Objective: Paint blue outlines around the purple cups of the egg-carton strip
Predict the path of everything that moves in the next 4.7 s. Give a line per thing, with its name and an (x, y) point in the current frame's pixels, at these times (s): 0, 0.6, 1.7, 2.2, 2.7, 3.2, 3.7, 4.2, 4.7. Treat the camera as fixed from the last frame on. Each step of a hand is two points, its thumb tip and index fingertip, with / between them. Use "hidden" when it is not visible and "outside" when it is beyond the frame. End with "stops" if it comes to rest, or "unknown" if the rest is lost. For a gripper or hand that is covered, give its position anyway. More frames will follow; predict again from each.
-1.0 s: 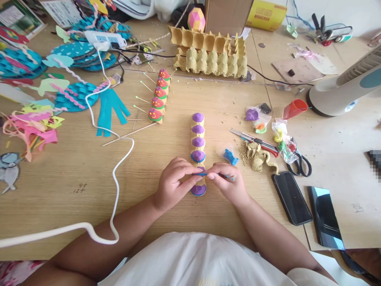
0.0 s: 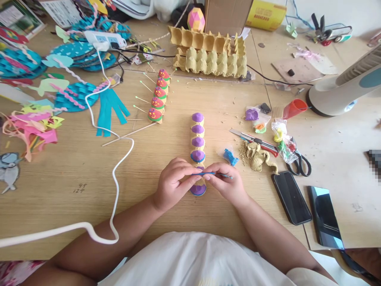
right hand: (203, 177)/(202, 174) (203, 177)/(201, 173) (206, 172)/(205, 173) (202, 178)/(202, 172) (207, 171)/(207, 172) (207, 173)/(205, 178) (208, 172)/(206, 177) (200, 176)/(201, 172) (205, 174)/(204, 172)

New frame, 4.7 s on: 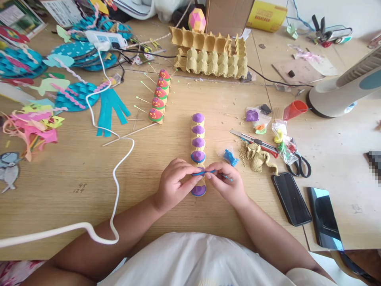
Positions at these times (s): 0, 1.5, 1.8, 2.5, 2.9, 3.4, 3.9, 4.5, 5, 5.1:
thin blue clay strand: (211, 172) (213, 172) (207, 174) (212, 155) (211, 145) (209, 146) (207, 147) stops
left hand: (201, 175)/(202, 172) (196, 170)/(199, 169) (191, 165)/(193, 163) (195, 156)/(194, 151) (197, 148)/(195, 143) (195, 146)/(194, 142) (192, 150)/(196, 146) (191, 147)/(193, 146) (190, 148)/(191, 149) (190, 148)/(191, 149)
right hand: (205, 175)/(204, 172) (207, 175)/(205, 164) (201, 181)/(201, 164) (206, 156)/(205, 153) (204, 146)/(202, 144) (203, 146)/(204, 144) (204, 148)/(202, 148) stops

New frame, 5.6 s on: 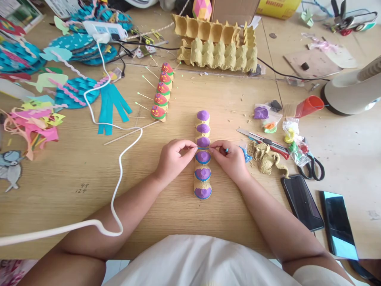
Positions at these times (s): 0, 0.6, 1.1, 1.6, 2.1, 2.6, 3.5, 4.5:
right hand: (210, 148)/(208, 148) (210, 148)/(208, 147) (210, 148)/(209, 147) (213, 147)/(209, 145) (213, 146)/(209, 144) (212, 144)/(210, 144) (210, 150)/(212, 148) (209, 150)/(216, 148)

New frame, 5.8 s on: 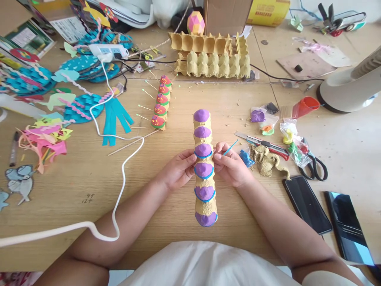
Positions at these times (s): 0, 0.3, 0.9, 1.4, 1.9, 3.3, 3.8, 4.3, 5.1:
left hand: (198, 155)/(202, 153) (199, 155)/(202, 152) (200, 158)/(202, 154) (198, 154)/(204, 158) (198, 153)/(203, 157) (197, 157)/(201, 160) (197, 156)/(201, 159) (199, 158)/(202, 160) (197, 156)/(202, 157)
right hand: (215, 154)/(219, 152) (213, 155)/(210, 153) (213, 156)/(211, 157) (215, 153)/(212, 158) (214, 153)/(213, 158) (214, 156)/(214, 161) (215, 154)/(215, 160) (216, 155)/(217, 162) (214, 156)/(212, 159)

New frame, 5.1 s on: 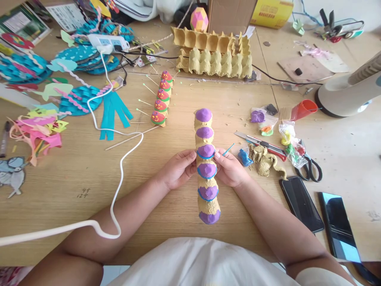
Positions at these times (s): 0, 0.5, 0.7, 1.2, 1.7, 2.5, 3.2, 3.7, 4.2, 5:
egg-carton strip with purple cups: (207, 164) (204, 164) (204, 165) (204, 165) (200, 158) (199, 166) (201, 169) (199, 170) (199, 172) (199, 173)
left hand: (198, 153)/(202, 155) (200, 154)/(203, 152) (200, 154)/(202, 152) (200, 157)/(202, 152) (195, 149)/(196, 149) (198, 152)/(199, 153) (198, 155)/(200, 154) (199, 155)/(200, 155) stops
right hand: (214, 154)/(212, 157) (212, 156)/(210, 157) (211, 156)/(210, 157) (212, 157)/(210, 155) (217, 146)/(212, 147) (214, 155)/(214, 154) (212, 158)/(216, 159) (210, 160)/(215, 160) stops

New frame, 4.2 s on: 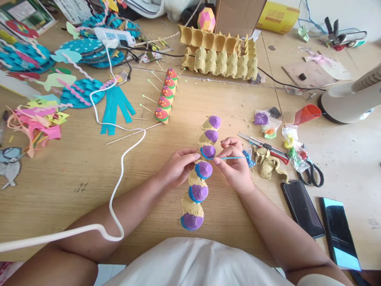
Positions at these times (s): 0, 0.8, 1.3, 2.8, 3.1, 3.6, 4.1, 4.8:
egg-carton strip with purple cups: (202, 171) (202, 173) (201, 173) (201, 174) (200, 174) (201, 176) stops
thin blue clay strand: (223, 158) (224, 161) (224, 162) (223, 164) (223, 164) (224, 166) stops
left hand: (202, 155)/(203, 155) (202, 156)/(202, 156) (203, 156)/(203, 156) (203, 156)/(203, 158) (202, 156)/(201, 157) (204, 158)/(204, 159) stops

